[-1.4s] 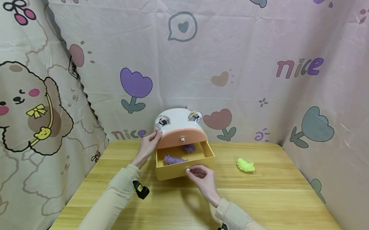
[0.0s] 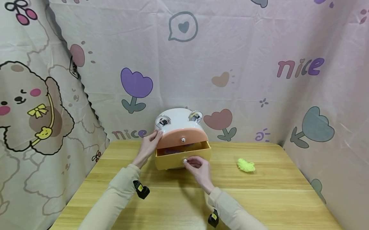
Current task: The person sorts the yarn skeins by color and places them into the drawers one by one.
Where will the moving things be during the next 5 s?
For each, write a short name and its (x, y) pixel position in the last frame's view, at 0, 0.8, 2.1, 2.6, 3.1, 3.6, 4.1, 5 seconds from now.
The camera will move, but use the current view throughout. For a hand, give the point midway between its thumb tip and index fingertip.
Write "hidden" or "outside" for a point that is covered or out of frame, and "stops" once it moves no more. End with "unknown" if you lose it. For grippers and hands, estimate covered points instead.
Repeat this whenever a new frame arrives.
right hand: (181, 164) (181, 160) (179, 155) (180, 155) (181, 165) stops

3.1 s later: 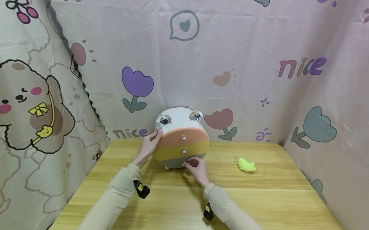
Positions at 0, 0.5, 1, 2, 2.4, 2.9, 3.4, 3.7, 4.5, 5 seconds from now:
gray-green plastic drawer: (181, 162) (182, 162) (182, 162) (182, 163) (181, 163) (182, 164) (183, 165) (184, 166) (185, 169) (186, 170)
right hand: (181, 164) (180, 167) (180, 166) (180, 166) (180, 166) (181, 168) (181, 171) (182, 174) (184, 180) (185, 183)

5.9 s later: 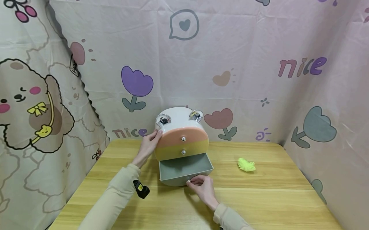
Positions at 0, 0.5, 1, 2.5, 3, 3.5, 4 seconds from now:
right hand: (185, 185) (185, 185) (190, 184) (246, 165) (245, 165) stops

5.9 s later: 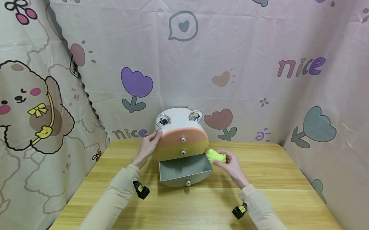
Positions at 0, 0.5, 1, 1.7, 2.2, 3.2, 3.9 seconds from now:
neon yellow-green yarn skein: (216, 157) (204, 158) (196, 160) (184, 169) stops
right hand: (212, 158) (200, 160) (193, 160) (199, 160) (203, 164) (196, 183) (189, 188)

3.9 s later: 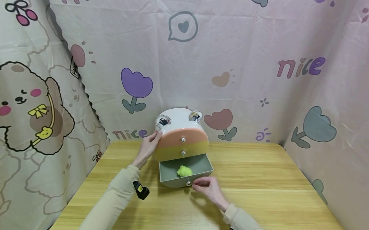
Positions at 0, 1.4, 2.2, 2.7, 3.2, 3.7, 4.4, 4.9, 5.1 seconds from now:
gray-green plastic drawer: (186, 172) (186, 173) (186, 173) (185, 171) (184, 170) (184, 169) (183, 166) stops
right hand: (189, 188) (186, 187) (186, 186) (184, 183) (184, 180) (182, 176) (181, 172) (180, 169) (180, 168)

